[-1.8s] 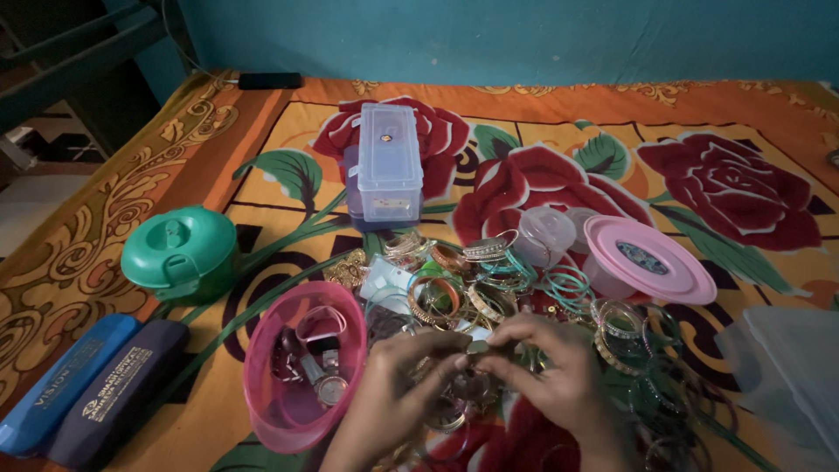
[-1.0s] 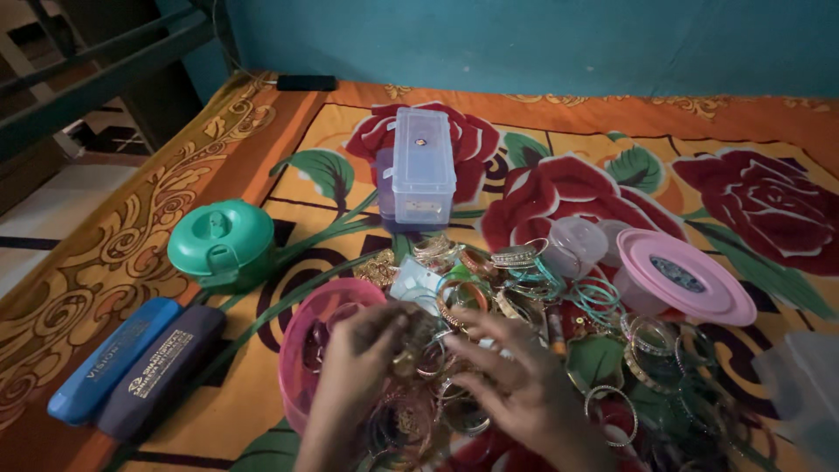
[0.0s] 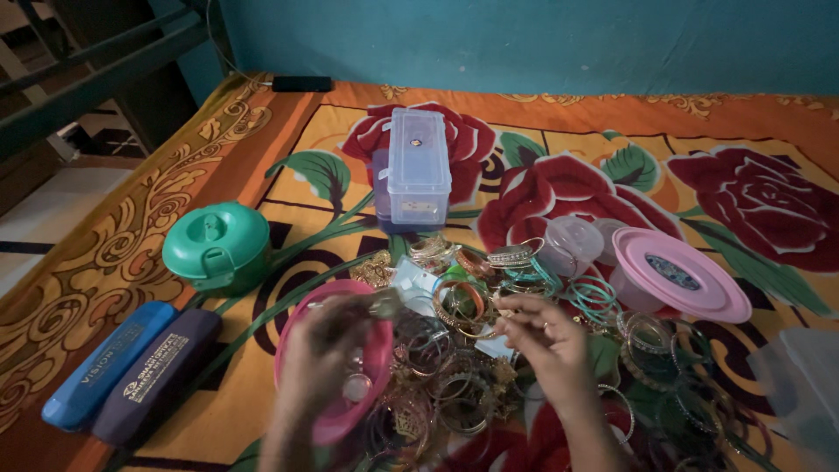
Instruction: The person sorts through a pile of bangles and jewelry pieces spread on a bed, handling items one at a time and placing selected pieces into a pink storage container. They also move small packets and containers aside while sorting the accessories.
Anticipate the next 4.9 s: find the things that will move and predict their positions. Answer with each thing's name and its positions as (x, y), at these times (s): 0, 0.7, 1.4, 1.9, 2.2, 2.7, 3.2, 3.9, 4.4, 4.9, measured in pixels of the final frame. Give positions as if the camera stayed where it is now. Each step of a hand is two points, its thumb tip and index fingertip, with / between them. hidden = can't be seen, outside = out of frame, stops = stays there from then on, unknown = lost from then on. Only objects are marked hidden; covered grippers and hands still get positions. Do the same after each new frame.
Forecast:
gold wristwatch with round dial: (380, 307) (343, 318) (348, 314) stops
slim gold bracelet watch: hidden hidden hidden hidden hidden (580, 313) (507, 305) (481, 324) (491, 315) (485, 312)
left hand: (364, 328)/(366, 303) (324, 326)/(327, 318) (339, 320)/(333, 311) (457, 345)/(459, 325) (466, 353)/(467, 341) (476, 350)/(478, 337) (478, 343)/(469, 288) (470, 334)/(459, 284) (468, 338)/(460, 289) (460, 334)/(449, 276)
right hand: (509, 326)/(506, 302) (569, 307)/(566, 291) (613, 332)/(613, 323) (589, 336)/(605, 318) (583, 337)/(601, 322) (568, 323)/(578, 304) (517, 323)/(517, 294) (499, 346)/(492, 311) (511, 340)/(521, 339) (510, 350)/(512, 349)

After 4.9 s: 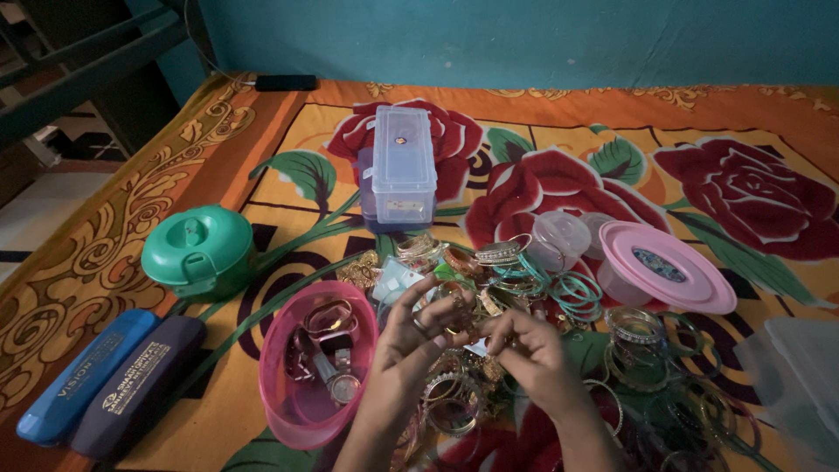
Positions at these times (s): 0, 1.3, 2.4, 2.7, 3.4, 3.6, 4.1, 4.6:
slim gold bracelet watch: (469, 315) (455, 312) (310, 333) (322, 348) (327, 355) (329, 358) stops
gold watch with wide link band: hidden hidden hidden hidden hidden hidden (542, 334) (525, 321)
left hand: (444, 338)/(433, 279) (431, 342)/(418, 272) (315, 331)/(305, 294) (329, 341)/(322, 318) (324, 353)/(318, 324) (322, 342)/(314, 321) (380, 333)/(376, 318) (487, 369)/(490, 326)
right hand: (496, 352)/(498, 351) (475, 353)/(470, 298) (477, 353)/(469, 308) (584, 323)/(576, 298) (630, 336)/(632, 331) (610, 326)/(616, 317) (553, 346)/(545, 329) (542, 319)/(539, 300)

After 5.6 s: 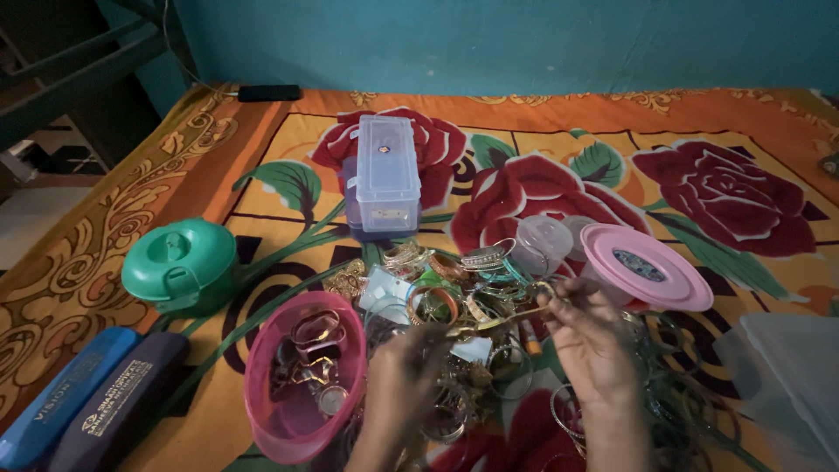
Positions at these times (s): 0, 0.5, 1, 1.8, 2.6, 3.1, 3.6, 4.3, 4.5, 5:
gold watch with wide link band: (496, 321) (455, 338) (449, 331) (433, 323) (446, 329) (451, 326) (441, 319) (449, 353) (453, 356) (451, 348)
left hand: (448, 346)/(446, 327) (428, 349)/(438, 334) (433, 339)/(427, 322) (434, 339)/(423, 332) (446, 349)/(429, 318) (432, 332)/(441, 322) (438, 336)/(439, 325) (433, 347)/(441, 354) (440, 353)/(444, 361) (434, 352)/(437, 356)
right hand: (564, 306)/(569, 284) (491, 336)/(473, 334) (467, 343)/(455, 329) (449, 349)/(444, 324) (449, 351)/(454, 323) (461, 353)/(470, 329) (451, 347)/(458, 332) (459, 372)/(452, 341) (464, 376)/(455, 347) (473, 355)/(465, 340)

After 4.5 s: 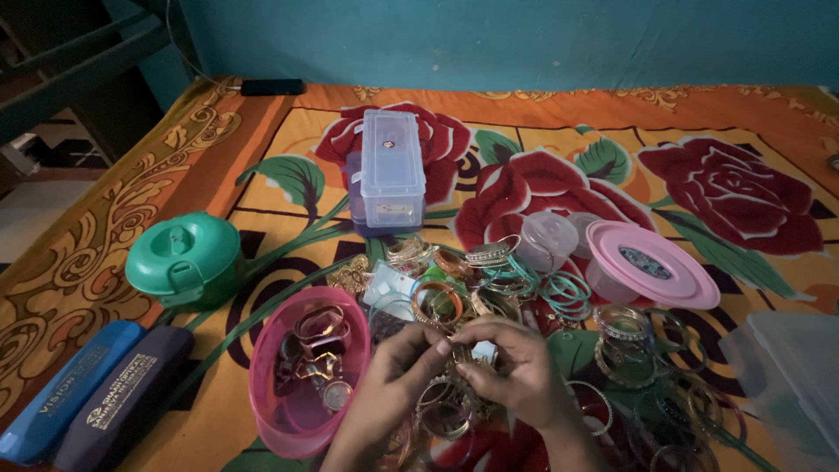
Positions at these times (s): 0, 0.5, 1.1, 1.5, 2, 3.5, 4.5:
gold watch with wide link band: (458, 351) (456, 343) (461, 329) (459, 326) (455, 328) (484, 337) (448, 349)
left hand: (444, 349)/(448, 356) (439, 347)/(441, 352) (451, 353)/(453, 336) (451, 348)/(453, 332) (440, 346)/(441, 330) (459, 348)/(466, 320) (420, 337)/(418, 332)
right hand: (469, 372)/(460, 343) (478, 351)/(470, 335) (484, 349)/(485, 334) (470, 345)/(477, 325) (451, 349)/(470, 331) (489, 350)/(481, 330) (444, 357)/(438, 341)

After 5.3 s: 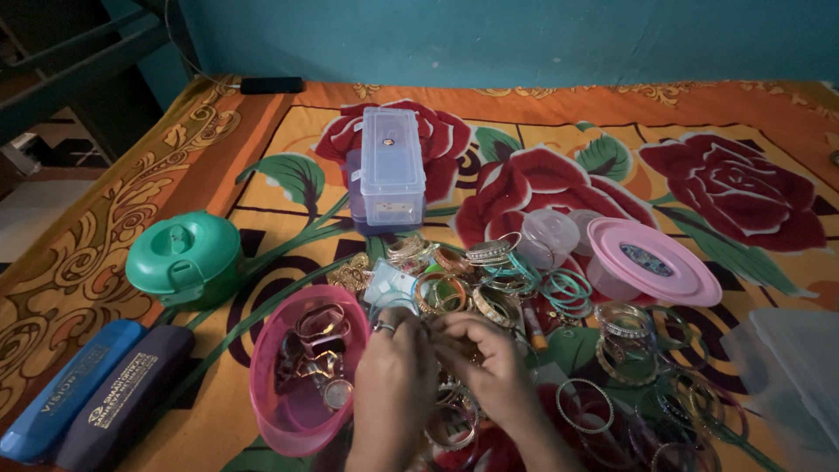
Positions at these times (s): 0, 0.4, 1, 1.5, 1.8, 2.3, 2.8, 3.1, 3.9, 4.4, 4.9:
gold watch with wide link band: (448, 344) (462, 346) (451, 357) (450, 375) (454, 368) (459, 369) (450, 369) (453, 368) (460, 370) (471, 365) (465, 365)
left hand: (424, 336)/(417, 333) (433, 344)/(432, 338) (432, 358)/(427, 332) (435, 382)/(418, 348) (427, 380)/(408, 348) (448, 378)/(447, 356) (456, 379)/(455, 367) (453, 377)/(453, 379) (446, 384)/(451, 386) (449, 362)/(457, 367) (457, 375)/(462, 373)
right hand: (440, 353)/(437, 343) (457, 359)/(450, 322) (461, 375)/(450, 345) (462, 396)/(453, 368) (481, 385)/(476, 355) (482, 390)/(475, 359) (476, 392)/(466, 360) (472, 390)/(462, 358) (471, 395)/(457, 367) (483, 389)/(468, 358) (480, 378)/(469, 355)

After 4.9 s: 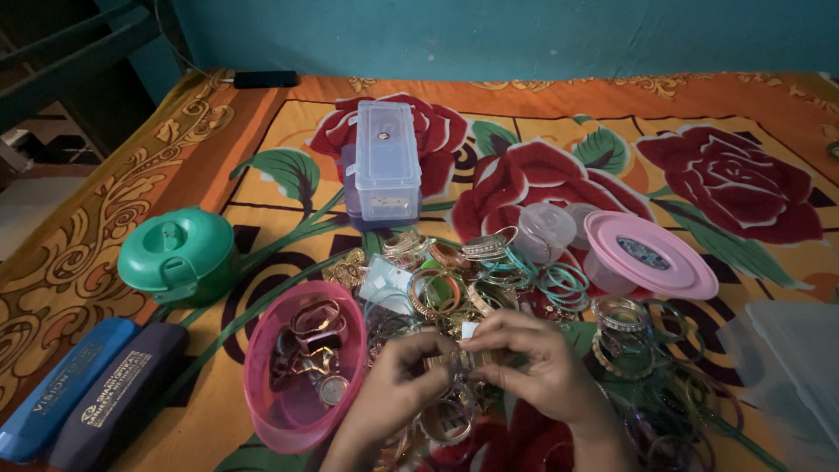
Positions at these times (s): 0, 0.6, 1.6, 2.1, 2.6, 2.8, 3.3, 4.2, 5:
gold watch with wide link band: (461, 361) (463, 364) (462, 367) (453, 361) (452, 329) (421, 318) (436, 340) (456, 340) (452, 346)
left hand: (454, 371)/(459, 368) (453, 378)/(456, 380) (451, 378)/(455, 381) (451, 368)/(450, 368) (435, 341)/(452, 342) (407, 327)/(423, 322) (377, 326)/(389, 326) (428, 345)/(433, 361) (439, 356)/(448, 369)
right hand: (477, 374)/(466, 350) (480, 379)/(475, 355) (474, 382)/(466, 363) (471, 373)/(463, 349) (473, 346)/(462, 306) (449, 382)/(434, 331) (492, 328)/(489, 312) (472, 357)/(462, 329) (469, 367)/(457, 339)

